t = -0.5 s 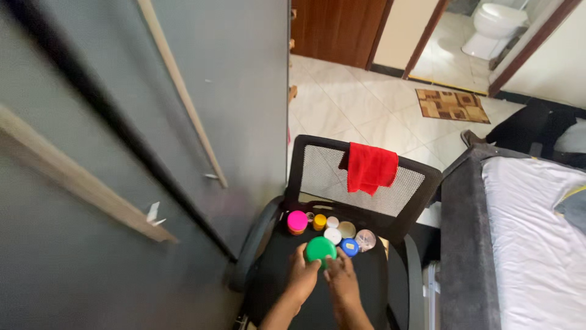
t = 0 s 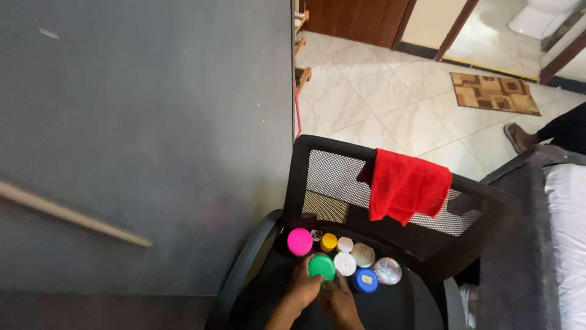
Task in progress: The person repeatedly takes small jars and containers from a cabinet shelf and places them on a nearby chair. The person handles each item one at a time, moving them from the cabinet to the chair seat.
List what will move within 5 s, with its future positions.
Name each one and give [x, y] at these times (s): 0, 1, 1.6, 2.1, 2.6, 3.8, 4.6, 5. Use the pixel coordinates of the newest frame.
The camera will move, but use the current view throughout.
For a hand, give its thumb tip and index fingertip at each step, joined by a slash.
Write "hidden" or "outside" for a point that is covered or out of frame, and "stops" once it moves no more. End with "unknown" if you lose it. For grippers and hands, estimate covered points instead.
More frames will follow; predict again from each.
green-lidded jar: [321, 269] [322, 256] stops
left hand: [321, 277]/[311, 255] [299, 235]/[307, 224] outside unknown
right hand: [325, 280]/[327, 270] [347, 253]/[334, 237] outside/[192, 322] unknown

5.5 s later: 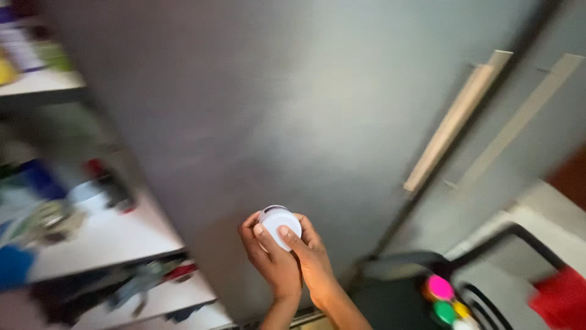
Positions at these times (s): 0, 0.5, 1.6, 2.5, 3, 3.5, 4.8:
small jar with white lid: [279, 227] [441, 246] [457, 307] [460, 298] [460, 298] [460, 298] hidden
left hand: [257, 225]/[263, 217] [429, 227]/[425, 231] [452, 301]/[446, 301] [418, 314]/[414, 296] [453, 278]/[454, 285] [430, 249]/[446, 256] [108, 230]/[108, 221]
right hand: [285, 227]/[281, 221] [452, 240]/[438, 243] [471, 321]/[464, 318] [433, 321]/[430, 320] [497, 328]/[483, 316] [493, 289]/[477, 276] [132, 220]/[134, 219]

